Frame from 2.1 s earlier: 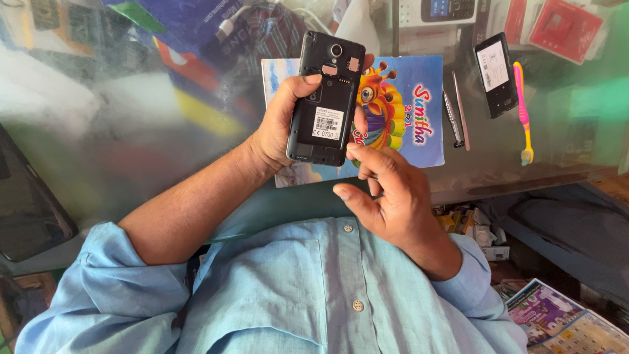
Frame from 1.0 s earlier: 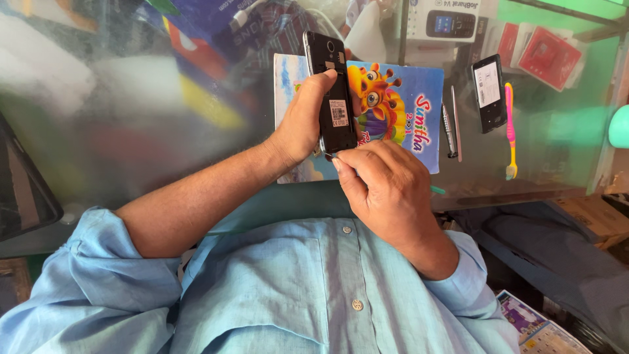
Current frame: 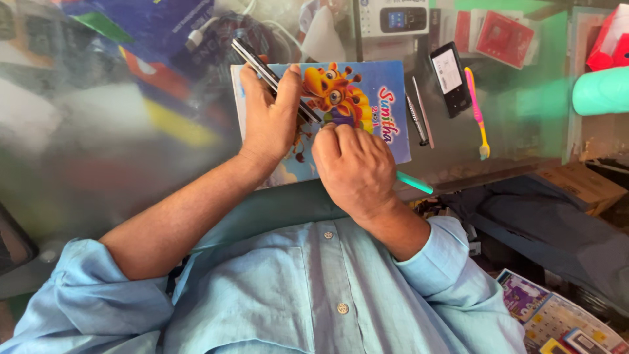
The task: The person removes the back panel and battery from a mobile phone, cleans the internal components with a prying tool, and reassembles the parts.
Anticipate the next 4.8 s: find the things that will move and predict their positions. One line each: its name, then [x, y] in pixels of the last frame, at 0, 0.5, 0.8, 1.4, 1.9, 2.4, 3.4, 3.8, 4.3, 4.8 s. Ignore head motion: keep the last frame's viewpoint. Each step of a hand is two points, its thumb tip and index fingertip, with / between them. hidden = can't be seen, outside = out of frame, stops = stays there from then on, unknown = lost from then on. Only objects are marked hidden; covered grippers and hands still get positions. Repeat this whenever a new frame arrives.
black smartphone: [276, 82] [302, 103] [315, 109] [350, 121] [350, 118] [350, 119] [327, 117] [326, 120] [329, 127] [338, 136]
green-handled prying tool: [401, 177] [411, 143] [417, 126] hidden hidden hidden [384, 122] stops
phone's front glass panel: hidden hidden hidden hidden hidden hidden [330, 114] [330, 117] [334, 128] [344, 136]
left hand: [292, 70]/[274, 61] [306, 82]/[317, 97] [284, 77]/[344, 92] [307, 91]/[340, 122] [310, 95]/[326, 99] [307, 89]/[325, 95] [323, 117]/[314, 57] [323, 121]/[318, 60] [323, 148]/[331, 77] [328, 169]/[347, 93]
right hand: [322, 132]/[330, 134] [353, 132]/[355, 125] [359, 110]/[358, 92] [393, 116]/[395, 108] [389, 136]/[398, 123] [387, 139]/[397, 128] [351, 162]/[360, 154] [341, 177]/[349, 141] [335, 176]/[341, 125] [330, 170]/[361, 116]

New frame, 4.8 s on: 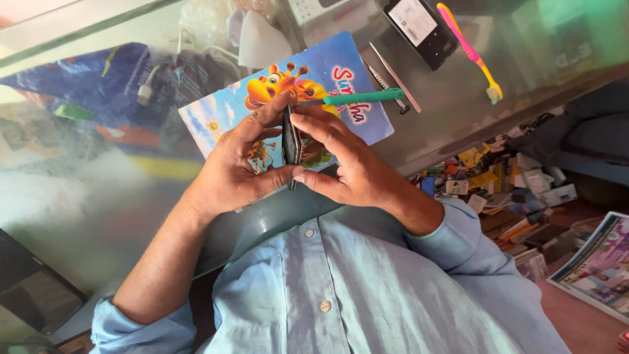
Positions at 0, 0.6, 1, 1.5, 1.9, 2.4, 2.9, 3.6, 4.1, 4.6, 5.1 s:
black smartphone: [290, 143] [274, 128] [268, 130] [263, 172] [276, 169] [283, 157] [274, 157] [294, 143] [303, 139] [295, 144] [296, 143]
phone's front glass panel: [297, 141] [316, 126] [333, 127] [335, 125] [310, 98] [213, 102] [195, 124] [208, 115] [229, 101] [233, 110] [222, 100]
left hand: [295, 177]/[282, 97] [274, 155]/[245, 69] [264, 161]/[232, 84] [261, 202]/[215, 168] [277, 220]/[232, 189] [273, 210]/[264, 199] [194, 147]/[199, 136] [224, 137]/[231, 119] [268, 128]/[281, 105] [252, 126]/[264, 106] [255, 124]/[269, 106]
right hand: [302, 175]/[298, 118] [314, 161]/[333, 95] [333, 159]/[367, 84] [350, 145]/[362, 84] [330, 112]/[339, 57] [230, 83]/[233, 81] [266, 136]/[257, 98] [310, 162]/[317, 117] [306, 163]/[315, 120] [304, 166]/[316, 123] [304, 169]/[314, 123]

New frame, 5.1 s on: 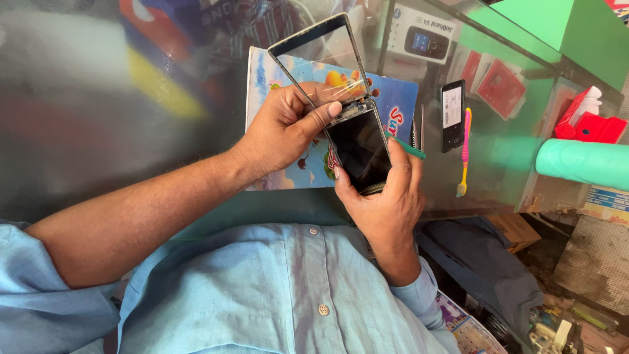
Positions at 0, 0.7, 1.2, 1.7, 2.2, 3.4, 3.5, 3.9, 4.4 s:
left hand: [341, 106]/[358, 98] [334, 126]/[321, 119] [332, 118]/[337, 103] [336, 120]/[351, 96] [334, 118]/[349, 94] stops
right hand: [338, 169]/[391, 139] [343, 171]/[397, 138] [389, 169]/[390, 147] [398, 176]/[394, 157] [406, 189]/[393, 149] [376, 184]/[380, 154] [376, 182]/[380, 155] [380, 168]/[373, 164] [355, 163]/[371, 146]

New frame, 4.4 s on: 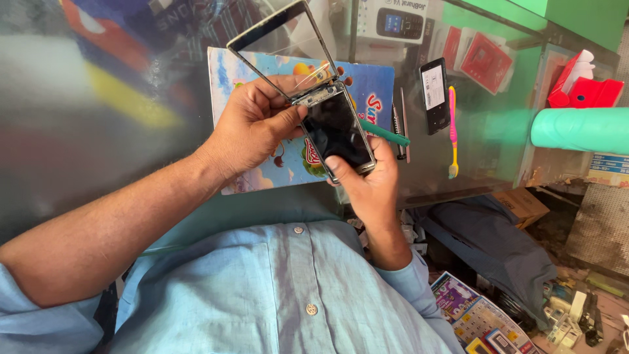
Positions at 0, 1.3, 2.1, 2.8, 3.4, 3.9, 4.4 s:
black smartphone: [334, 132] [332, 135] [328, 138] [330, 139] [349, 132] [360, 124] [315, 127]
phone's front glass panel: [284, 52] [300, 49] [292, 58] [274, 64] [304, 142] [325, 129] [298, 140]
left hand: [304, 110]/[314, 86] [299, 118]/[319, 83] [301, 107]/[308, 100] [301, 102]/[319, 89] [289, 144]/[316, 78] [298, 119]/[311, 78] [316, 152]/[316, 79]
right hand: [332, 156]/[347, 137] [368, 151]/[351, 156] [362, 155]/[356, 170] [363, 162]/[345, 151] [355, 159]/[355, 141] [366, 156]/[374, 136] [316, 176]/[333, 151]

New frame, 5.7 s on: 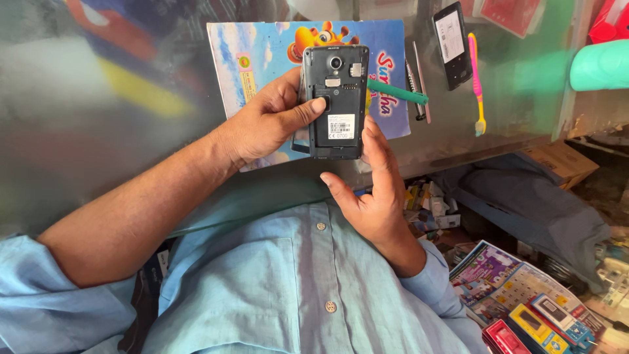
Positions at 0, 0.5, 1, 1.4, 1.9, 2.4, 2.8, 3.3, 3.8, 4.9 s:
black smartphone: [336, 101] [331, 111] [329, 115] [337, 130] [341, 96] [338, 100] [339, 98] [340, 98] [337, 88] [327, 89]
green-handled prying tool: [387, 89] [387, 89] [387, 89] [387, 89] [387, 89] [387, 89] [387, 74] [420, 101] [470, 140] [470, 97]
phone's front glass panel: [298, 108] [289, 124] [286, 130] [303, 120] [345, 77] [340, 89] [342, 89] [344, 86] [339, 77] [327, 82]
left hand: [324, 103]/[338, 81] [318, 111]/[336, 87] [315, 115]/[333, 92] [327, 129]/[346, 113] [323, 96]/[322, 76] [315, 96]/[315, 84] [315, 96]/[315, 84] [319, 92]/[319, 78] [318, 89]/[315, 79] [321, 98]/[325, 78]
right hand: [327, 174]/[367, 128] [337, 164]/[365, 105] [332, 167]/[363, 106] [354, 131]/[376, 76] [361, 110]/[367, 94] [397, 107]/[398, 93] [370, 80]/[379, 66] [401, 106]/[401, 92] [376, 103]/[375, 89] [348, 90]/[363, 95]

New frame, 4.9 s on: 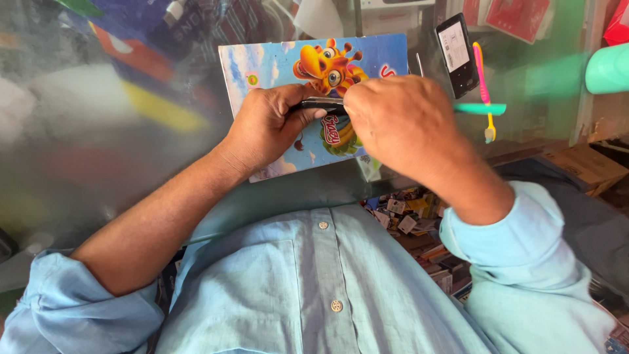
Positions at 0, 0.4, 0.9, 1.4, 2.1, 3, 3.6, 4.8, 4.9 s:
black smartphone: [329, 105] [330, 110] [333, 105] [332, 112] [333, 116] [340, 112] [339, 112] [333, 120] [333, 118]
green-handled prying tool: [460, 108] [464, 63] [414, 147] [452, 63] [453, 55] [442, 132] [441, 140] [467, 70] [469, 70]
phone's front glass panel: [329, 99] [330, 106] [333, 100] [331, 108] [333, 113] [340, 108] [339, 107] [334, 117] [334, 115]
left hand: [324, 114]/[328, 95] [326, 117]/[332, 102] [325, 114]/[327, 96] [325, 124]/[332, 105] [324, 125]/[332, 106] [327, 125]/[330, 107] [328, 123]/[329, 103] [325, 124]/[320, 99] [324, 125]/[313, 106]
right hand: [347, 106]/[363, 110] [355, 99]/[364, 104] [346, 115]/[348, 111] [357, 106]/[365, 104] [352, 108]/[362, 108] [356, 117]/[361, 115] [354, 116]/[361, 115] [352, 112]/[358, 112] [351, 110]/[359, 112]

